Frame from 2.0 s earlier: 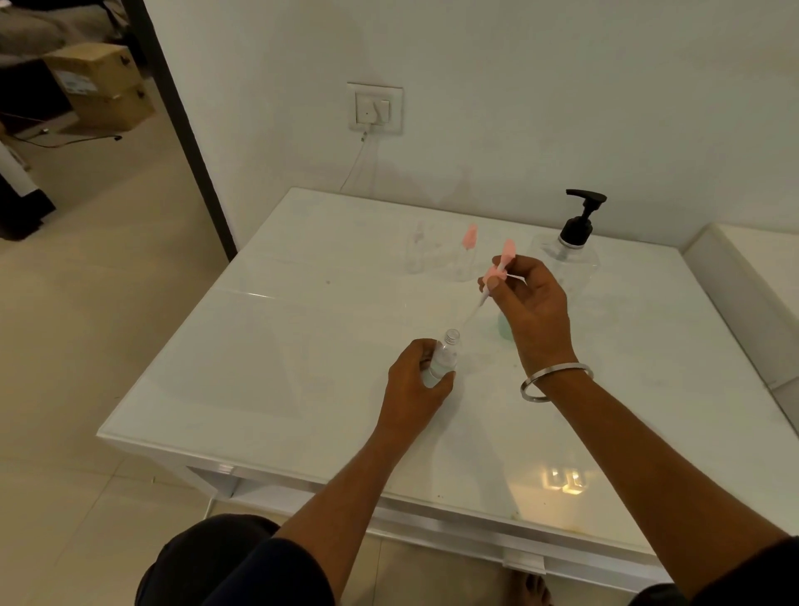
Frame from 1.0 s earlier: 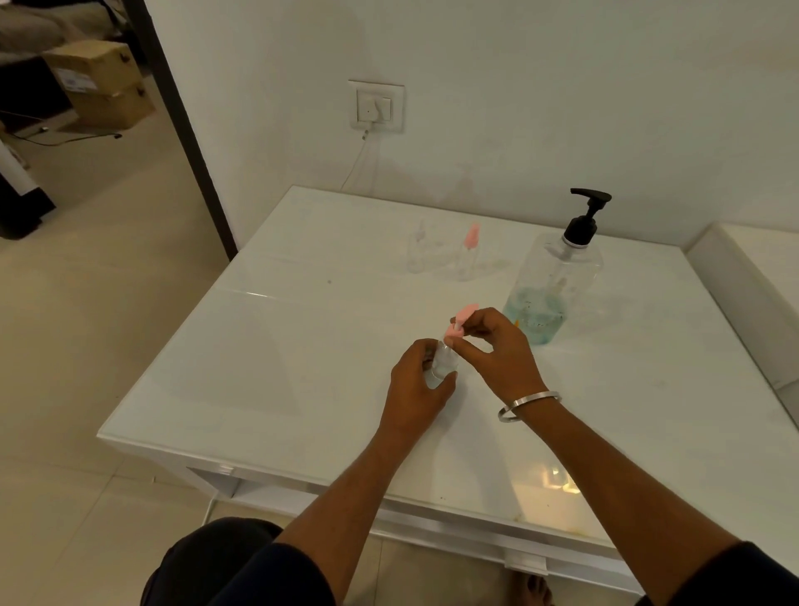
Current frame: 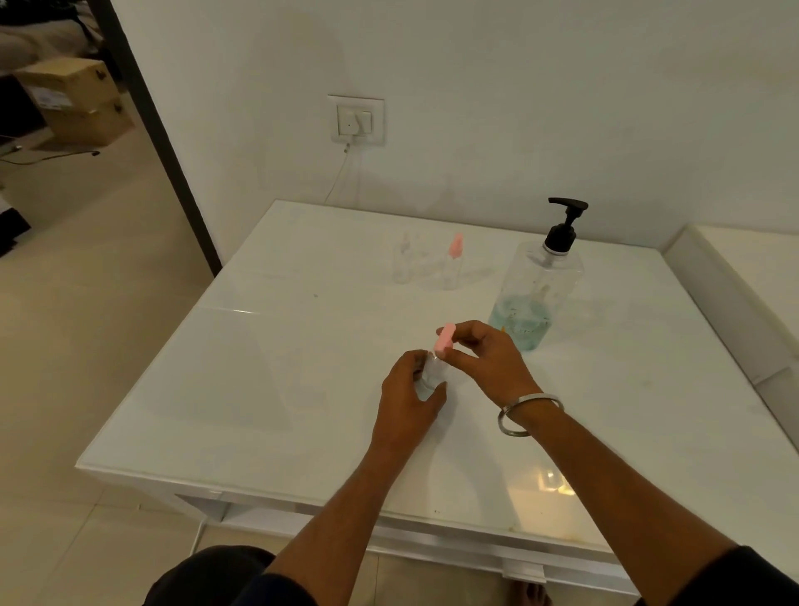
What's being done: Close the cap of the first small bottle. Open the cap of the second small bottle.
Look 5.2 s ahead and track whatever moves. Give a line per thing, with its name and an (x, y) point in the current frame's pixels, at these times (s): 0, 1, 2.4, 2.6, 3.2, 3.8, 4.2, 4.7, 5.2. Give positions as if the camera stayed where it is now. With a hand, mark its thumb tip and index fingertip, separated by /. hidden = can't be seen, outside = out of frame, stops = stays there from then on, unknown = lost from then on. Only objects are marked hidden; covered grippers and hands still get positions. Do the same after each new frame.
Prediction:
small clear pump bottle: (432, 374) (431, 374) (424, 358) (401, 333) (354, 265) stops
pink pump cap with tube: (444, 342) (447, 340) (429, 332) (401, 306) (351, 240) stops
small clear spray bottle: (403, 266) (403, 266) (403, 266) (403, 266) (403, 266) (403, 266) (403, 266) (402, 265) (407, 283)
white spray cap with tube: (406, 242) (406, 242) (406, 242) (406, 242) (406, 242) (406, 242) (406, 242) (404, 242) (410, 263)
left hand: (443, 378)/(431, 360) (445, 378)/(432, 361) (433, 366)/(423, 348) (405, 345)/(395, 333) (355, 292)/(347, 282) (351, 293)/(340, 278) (373, 307)/(368, 289) (398, 302)/(391, 294) (393, 314)/(385, 296)
right hand: (435, 349)/(439, 333) (424, 353)/(443, 339) (418, 363)/(429, 342) (392, 339)/(404, 323) (345, 274)/(357, 263) (355, 281)/(370, 264) (398, 286)/(409, 275) (394, 264)/(413, 255) (399, 285)/(411, 282)

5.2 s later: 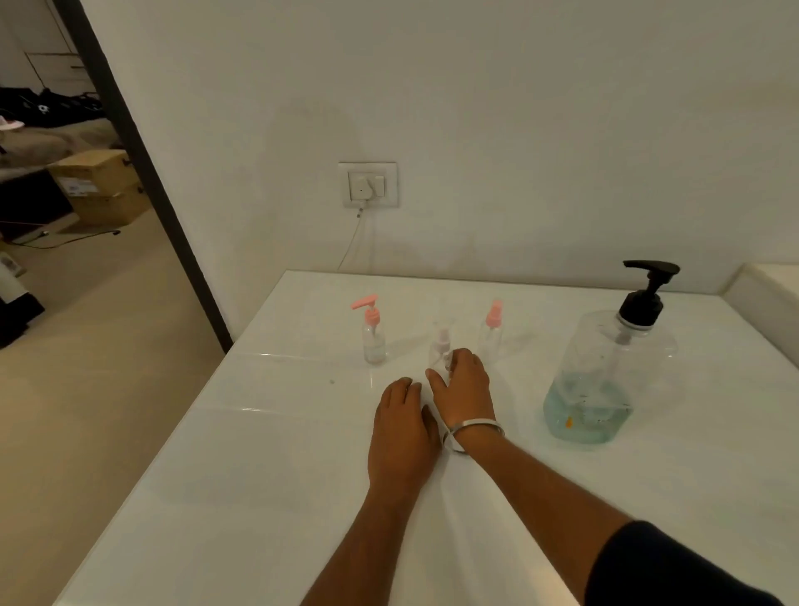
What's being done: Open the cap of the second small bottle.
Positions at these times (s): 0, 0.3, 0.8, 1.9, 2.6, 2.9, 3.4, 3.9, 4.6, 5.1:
small clear spray bottle: (439, 362) (463, 412) (482, 478) (475, 484) stops
white spray cap with tube: (442, 340) (466, 387) (492, 455) (498, 457) (500, 455) stops
left hand: (426, 402)/(414, 378) (448, 448)/(428, 417) (485, 501)/(464, 468) (497, 498)/(460, 459) stops
right hand: (431, 366)/(444, 362) (450, 417)/(465, 414) (473, 484)/(489, 475) (478, 454)/(503, 452) (480, 456)/(493, 440) (483, 457)/(487, 430) (483, 455)/(490, 432) (483, 452)/(489, 427) (485, 454)/(487, 420) (486, 448)/(488, 431)

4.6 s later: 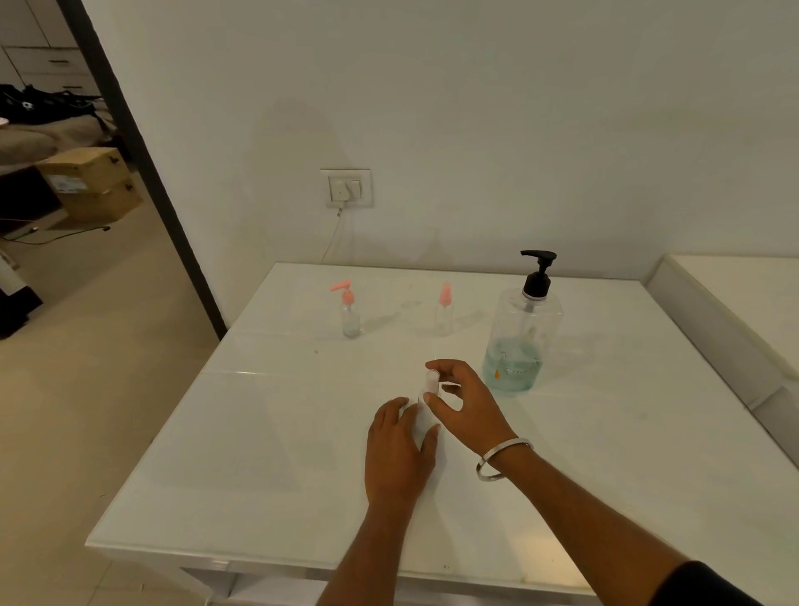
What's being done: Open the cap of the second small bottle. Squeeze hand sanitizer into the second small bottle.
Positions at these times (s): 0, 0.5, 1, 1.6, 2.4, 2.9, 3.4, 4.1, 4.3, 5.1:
small clear spray bottle: (424, 419) (424, 419) (424, 417) (424, 416) (426, 410) (426, 411) (426, 409) (469, 337) (479, 311) (504, 272)
white spray cap with tube: (432, 381) (432, 381) (431, 381) (430, 380) (452, 309) (466, 386) (462, 410) (468, 414) stops
left hand: (436, 425)/(414, 402) (436, 425)/(415, 401) (436, 425)/(414, 404) (437, 423)/(414, 403) (434, 425)/(415, 404) (438, 425)/(413, 401) (442, 414)/(422, 392) (482, 351)/(465, 331) (492, 325)/(473, 307) (513, 284)/(499, 260)
right hand: (425, 388)/(427, 366) (426, 385)/(428, 374) (428, 380)/(424, 371) (431, 387)/(420, 370) (450, 318)/(451, 302) (460, 388)/(466, 380) (451, 414)/(468, 400) (569, 365)/(562, 373) (583, 305)/(573, 317) (551, 236)/(533, 261)

